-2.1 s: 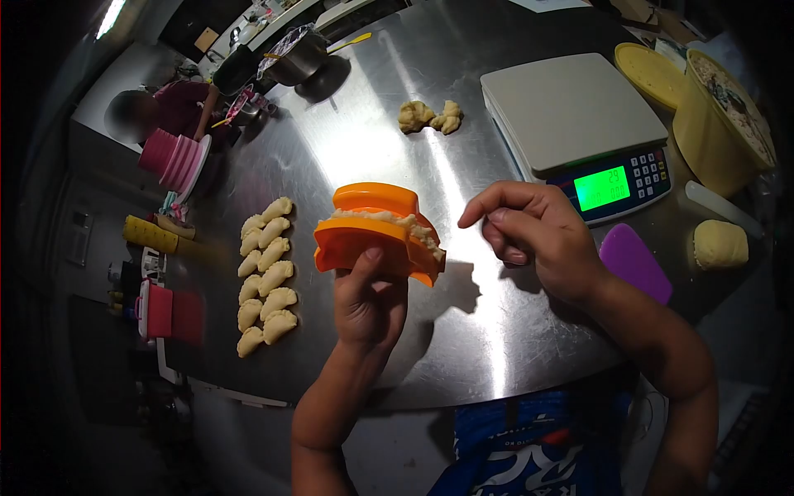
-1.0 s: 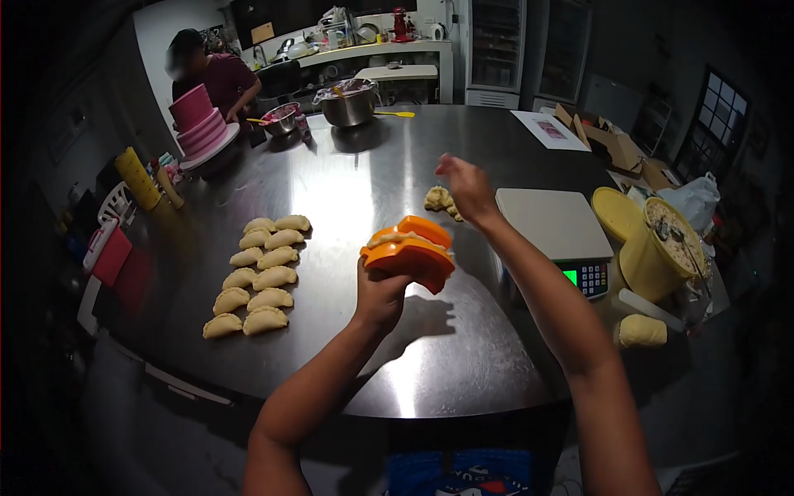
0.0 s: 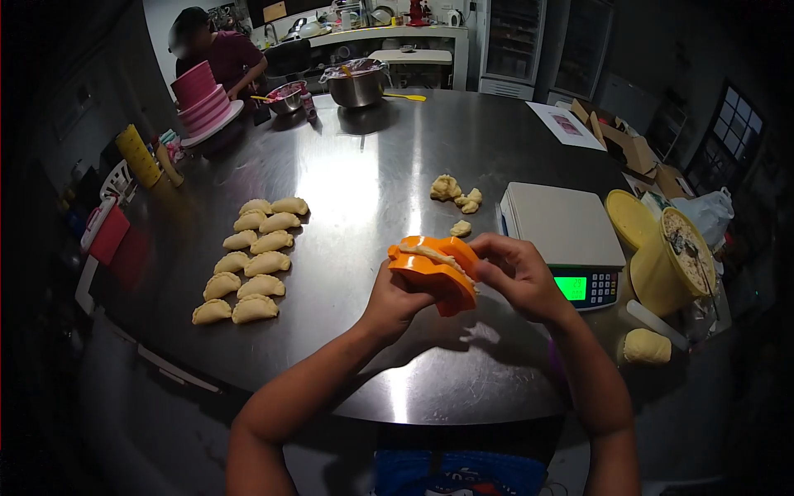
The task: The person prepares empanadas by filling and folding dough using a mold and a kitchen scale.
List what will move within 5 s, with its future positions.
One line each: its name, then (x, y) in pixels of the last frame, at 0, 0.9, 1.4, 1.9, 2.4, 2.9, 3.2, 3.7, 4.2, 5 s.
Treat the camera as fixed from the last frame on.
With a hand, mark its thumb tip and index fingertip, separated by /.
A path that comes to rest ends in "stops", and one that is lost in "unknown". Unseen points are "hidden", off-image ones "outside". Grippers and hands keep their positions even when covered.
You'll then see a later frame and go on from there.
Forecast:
orange empanada mold: (434, 269) (437, 274) (426, 268) (436, 269) (419, 246) stops
crimped empanada: (434, 257) (445, 272) (449, 257) (464, 267) (494, 233) (455, 263) (446, 265) (467, 308) stops
left hand: (445, 294)/(441, 256) (416, 271)/(435, 260) (411, 266)/(431, 249) (439, 282)/(439, 254) (391, 238)/(371, 222) (460, 276)/(463, 256) (449, 269)/(455, 256) (475, 305)/(481, 292) unknown
right hand: (464, 274)/(462, 261) (471, 253)/(467, 260) (450, 278)/(467, 245) (464, 256)/(471, 232) (509, 229)/(508, 208) (464, 267)/(485, 245) (472, 263)/(466, 239) (468, 283)/(459, 268) (480, 280)/(476, 272) (474, 284)/(470, 278)

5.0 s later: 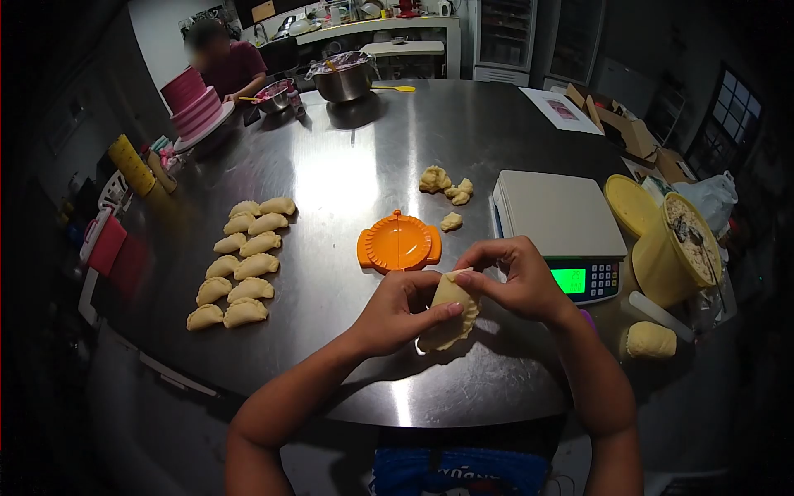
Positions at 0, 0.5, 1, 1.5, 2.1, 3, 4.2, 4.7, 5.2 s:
left hand: (461, 311)/(464, 295) (457, 305)/(463, 291) (433, 276)/(451, 285) (433, 276)/(447, 289) (436, 274)/(443, 292) (428, 266)/(444, 281) stops

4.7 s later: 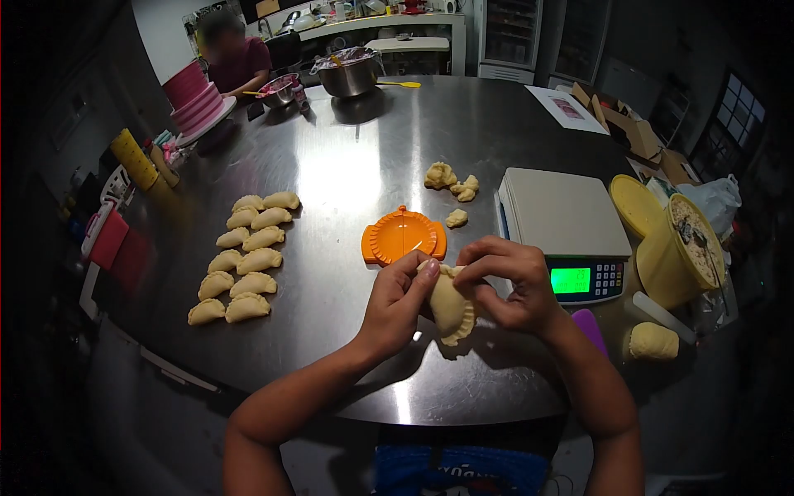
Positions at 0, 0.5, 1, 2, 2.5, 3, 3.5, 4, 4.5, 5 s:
crimped empanada: (450, 304) (451, 301) (453, 302) (453, 291) (453, 292) (457, 297) (452, 288) stops
left hand: (433, 264)/(444, 277) (435, 267)/(446, 276) (439, 268)/(448, 277) (427, 259)/(450, 268) (431, 265)/(452, 268) (436, 269)/(446, 272) (424, 257)/(434, 266) stops
right hand: (469, 282)/(464, 279) (462, 267)/(458, 264) (457, 274)/(459, 270) (465, 274)/(461, 266) (461, 270)/(461, 260) (462, 275)/(462, 272) (467, 273)/(466, 260) (472, 273)/(467, 268) (465, 274)/(469, 269) (464, 269)/(456, 260)

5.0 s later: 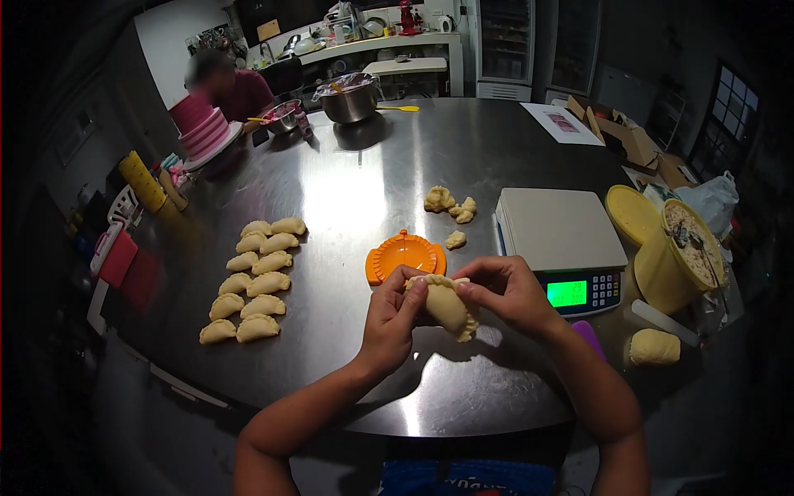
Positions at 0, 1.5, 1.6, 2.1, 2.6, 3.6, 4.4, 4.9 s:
left hand: (419, 278)/(433, 284) (435, 288)/(440, 279) unknown

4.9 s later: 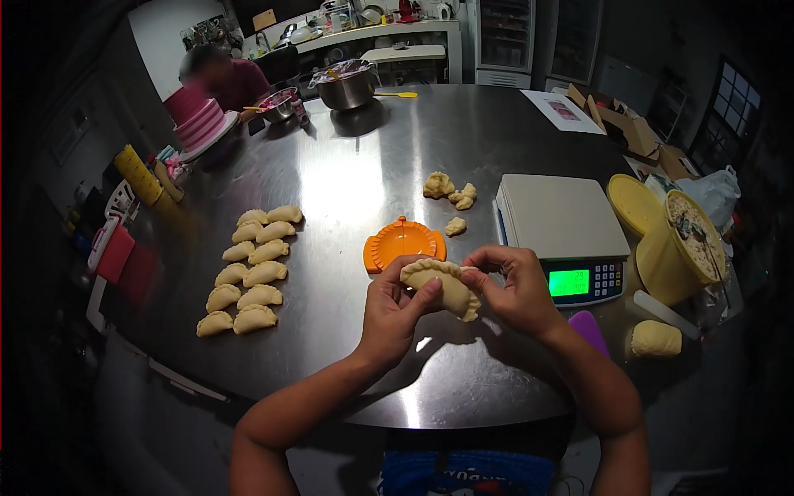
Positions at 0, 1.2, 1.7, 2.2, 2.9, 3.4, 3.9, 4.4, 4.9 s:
left hand: (435, 280)/(435, 260) (437, 280)/(448, 278) (431, 274)/(444, 270) (437, 278)/(449, 270) (433, 278)/(442, 270) (436, 282)/(441, 271) (436, 282)/(442, 267) (438, 281)/(445, 271) (440, 288)/(444, 277)
right hand: (460, 275)/(460, 272) (464, 287)/(459, 281) (478, 254)/(468, 248) (456, 285)/(459, 283) (462, 281)/(458, 269) (471, 291)/(459, 284) (461, 279)/(460, 272) (457, 283)/(458, 279) (456, 283)/(454, 278)

